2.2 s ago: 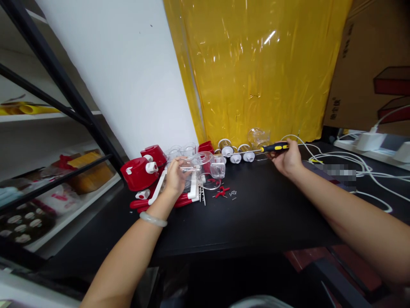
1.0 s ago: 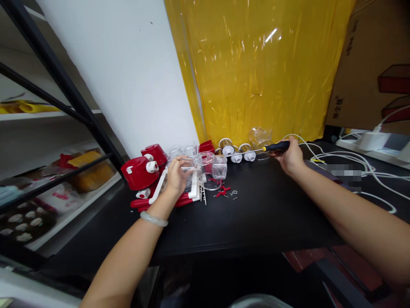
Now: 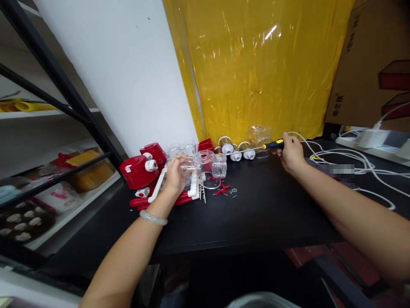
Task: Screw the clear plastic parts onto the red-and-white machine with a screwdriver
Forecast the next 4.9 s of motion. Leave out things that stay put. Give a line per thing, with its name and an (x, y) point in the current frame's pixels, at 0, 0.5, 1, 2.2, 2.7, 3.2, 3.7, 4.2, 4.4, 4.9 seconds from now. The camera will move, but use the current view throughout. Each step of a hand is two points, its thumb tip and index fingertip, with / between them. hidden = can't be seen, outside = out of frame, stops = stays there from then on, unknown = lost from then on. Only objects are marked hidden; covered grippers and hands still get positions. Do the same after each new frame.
left hand: (185, 158)/(183, 158) (185, 158)/(182, 158) (184, 159)/(181, 158) (181, 159)/(181, 156) (180, 159)/(179, 156) (179, 158)/(178, 156) (178, 158)/(177, 156) (177, 157)/(177, 156) (177, 156)/(176, 156) (181, 155)/(178, 159)
right hand: (283, 129)/(287, 138) (289, 130)/(287, 138) (284, 132)/(288, 137) (283, 136)/(285, 138) (278, 137)/(284, 139) (282, 136)/(285, 139) (280, 134)/(285, 140) (279, 132)/(284, 139) stops

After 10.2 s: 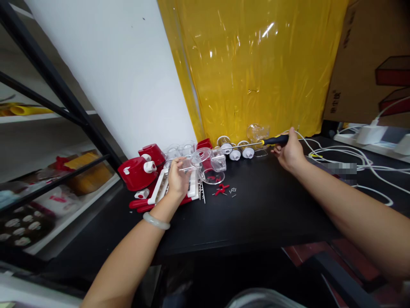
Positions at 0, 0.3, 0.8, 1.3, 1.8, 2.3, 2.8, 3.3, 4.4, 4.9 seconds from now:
right hand: (284, 121)/(283, 135) (278, 126)/(284, 136) (282, 127)/(284, 136) (281, 127)/(284, 137) (280, 128)/(284, 137) (279, 125)/(284, 137) (278, 129)/(283, 136) unknown

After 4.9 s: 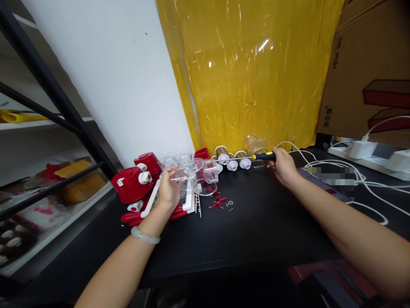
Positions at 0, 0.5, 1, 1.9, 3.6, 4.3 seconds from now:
right hand: (267, 143)/(273, 152) (271, 138)/(273, 151) (274, 137)/(275, 150) unknown

